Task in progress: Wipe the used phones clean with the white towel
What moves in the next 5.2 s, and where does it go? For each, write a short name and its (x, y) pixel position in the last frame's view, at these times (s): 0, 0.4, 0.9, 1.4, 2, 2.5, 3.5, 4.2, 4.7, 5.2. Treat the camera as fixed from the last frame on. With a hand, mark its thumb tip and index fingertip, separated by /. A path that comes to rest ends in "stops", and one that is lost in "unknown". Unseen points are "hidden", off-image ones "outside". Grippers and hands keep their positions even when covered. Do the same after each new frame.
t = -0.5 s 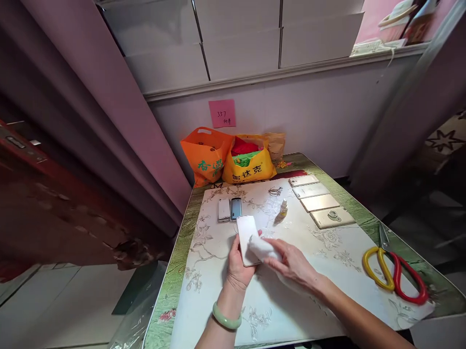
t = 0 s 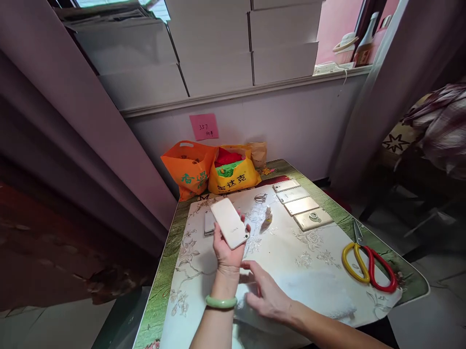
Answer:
white smartphone: (229, 223) (245, 234) (245, 233) (246, 233) (246, 234) (247, 235) (250, 235) (254, 237) (246, 236) (239, 235)
white towel: (299, 296) (282, 301) stops
small spray bottle: (268, 216) (268, 216) (270, 216) (268, 225) (267, 225) (265, 227) (265, 227) (269, 223) (264, 230) (256, 239)
left hand: (217, 224)/(225, 212) (235, 230)/(245, 224) (237, 230)/(247, 224) (238, 228)/(248, 224) (238, 229)/(249, 225) (238, 229)/(250, 225) (242, 229)/(252, 226) (247, 230)/(257, 229) (238, 230)/(249, 227) (231, 234)/(243, 226)
right hand: (249, 295)/(241, 268) (272, 210)/(279, 203) (271, 214)/(274, 203) (268, 220)/(258, 208) (261, 229)/(260, 212) (262, 229)/(258, 216) (262, 230)/(260, 216) (267, 226)/(264, 212) (262, 234)/(257, 221) (259, 245)/(248, 234)

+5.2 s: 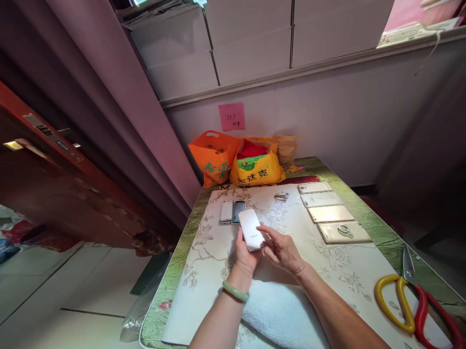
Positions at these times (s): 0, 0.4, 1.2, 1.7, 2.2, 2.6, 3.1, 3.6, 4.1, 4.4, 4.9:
white smartphone: (251, 230) (253, 231) (261, 233) (262, 233) (264, 236) (258, 232) (256, 232) (257, 232) (253, 227) (250, 223) (255, 232)
white towel: (280, 313) (280, 313) (280, 313) (280, 313) (280, 313) (280, 313) (280, 313) (280, 313) (280, 313) (297, 315) (273, 272)
small spray bottle: (267, 238) (268, 237) (280, 230) (278, 230) (281, 229) (277, 229) (289, 218) stops
left hand: (243, 226)/(256, 221) (245, 225)/(258, 222) (253, 225)/(265, 225) (255, 225)/(265, 225) (257, 226)/(268, 229) (250, 225)/(262, 223) (246, 225)/(259, 222) (248, 225)/(260, 222) (244, 222)/(255, 216) (241, 218)/(252, 212) (248, 227)/(262, 228)
right hand: (269, 245)/(259, 230) (270, 245)/(261, 229) (276, 231)/(275, 217) (276, 233)/(272, 218) (278, 231)/(276, 217) (275, 234)/(270, 220) (282, 218)/(288, 209) (285, 218)/(293, 206) (255, 289)/(259, 277) (250, 321)/(249, 285) (284, 267)/(281, 262)

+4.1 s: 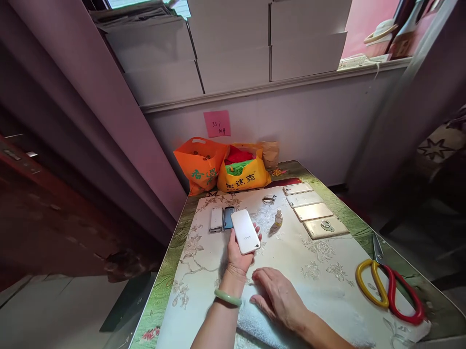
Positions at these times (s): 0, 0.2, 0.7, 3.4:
white smartphone: (245, 232) (242, 228) (247, 236) (251, 241)
white towel: (291, 318) (295, 311) (268, 272) (260, 271)
left hand: (236, 227)/(247, 220) (233, 224)/(243, 216) (240, 232)/(254, 231) (244, 233)/(256, 232)
right hand: (252, 294)/(255, 282) (249, 330)/(246, 292) (279, 267)/(275, 263) (260, 268)/(250, 257)

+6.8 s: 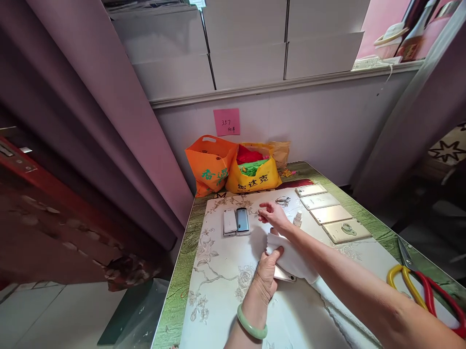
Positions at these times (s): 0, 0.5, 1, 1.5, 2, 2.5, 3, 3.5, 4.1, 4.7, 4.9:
white smartphone: (282, 272) (282, 271) (283, 270) (283, 270) (283, 270) (283, 270) (286, 264) (283, 265) (282, 255) (277, 249) (278, 248)
white towel: (295, 262) (326, 297) (326, 297) (326, 297) (297, 263) (286, 254) (285, 248) (289, 248) (286, 282) (292, 268) (285, 273)
thin rubber band: (258, 215) (269, 234) (276, 239) (282, 255) (256, 256) (229, 254) (230, 250) stops
left hand: (283, 247)/(280, 237) (285, 246)/(280, 248) (274, 239)/(275, 240) (279, 249)/(273, 255) (257, 248)/(251, 251) (226, 249)/(221, 246) (288, 270)/(274, 253) (286, 264)/(276, 258) (266, 246)/(278, 244) (265, 247)/(271, 242) (265, 245)/(279, 243)
right hand: (257, 210)/(259, 208) (269, 229)/(269, 231) (282, 234)/(282, 236) (287, 242)/(287, 246) (288, 245)/(284, 239) (289, 256)/(283, 241) (293, 248)/(283, 235) (287, 252)/(287, 236) (290, 292)/(279, 280) (284, 261)/(273, 246) (287, 282)/(276, 269)

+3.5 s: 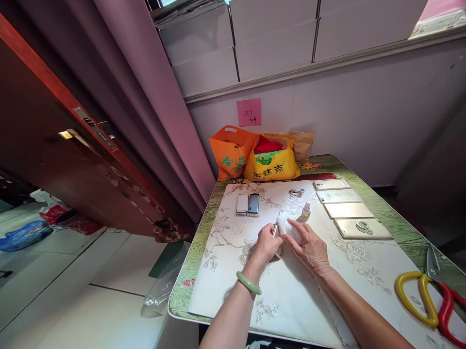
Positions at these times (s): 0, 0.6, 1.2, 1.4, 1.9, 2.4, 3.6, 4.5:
white smartphone: (277, 240) (277, 232) (275, 227) (276, 227) (277, 227) (278, 235) (281, 233) (278, 227)
white towel: (289, 231) (281, 257) (289, 247) (281, 250) (282, 247) (291, 230) (298, 228) (281, 248)
left hand: (283, 242)/(274, 236) (266, 224)/(279, 225) (266, 225)/(274, 224) (267, 224)/(280, 225) (267, 225)/(278, 225) (269, 227)/(276, 227) (271, 227)/(277, 226) (268, 225)/(278, 226)
right hand: (286, 234)/(289, 221) (281, 264)/(274, 253) (282, 240)/(275, 227) (280, 255)/(273, 244) (280, 249)/(274, 239) (288, 231)/(284, 219) (292, 225)/(291, 214) (282, 250)/(276, 240)

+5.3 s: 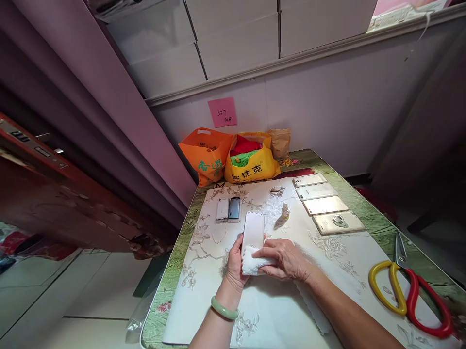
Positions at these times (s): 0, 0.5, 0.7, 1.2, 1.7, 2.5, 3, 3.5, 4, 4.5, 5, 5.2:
white smartphone: (253, 238) (253, 241) (255, 250) (257, 237) (243, 243) (249, 245) (258, 260) (255, 252) (253, 246) (250, 242) (250, 240) (257, 241)
white towel: (261, 263) (263, 249) (277, 232) (265, 250) (262, 247) (262, 252) (278, 244) (257, 277) (262, 246) (279, 240) (276, 240) (278, 246)
left hand: (246, 234)/(261, 232) (247, 237)/(253, 237) (252, 244)/(261, 240) (253, 239)/(262, 236) (238, 233)/(257, 227) (243, 235)/(259, 234) (259, 246)/(272, 246) unknown
right hand: (260, 267)/(254, 257) (262, 253)/(258, 242) (273, 232)/(272, 220) (266, 258)/(257, 246) (264, 250)/(258, 239) (262, 256)/(257, 245) (273, 234)/(271, 223) (257, 283)/(251, 270) (261, 252)/(258, 239) (273, 233)/(273, 222) stops

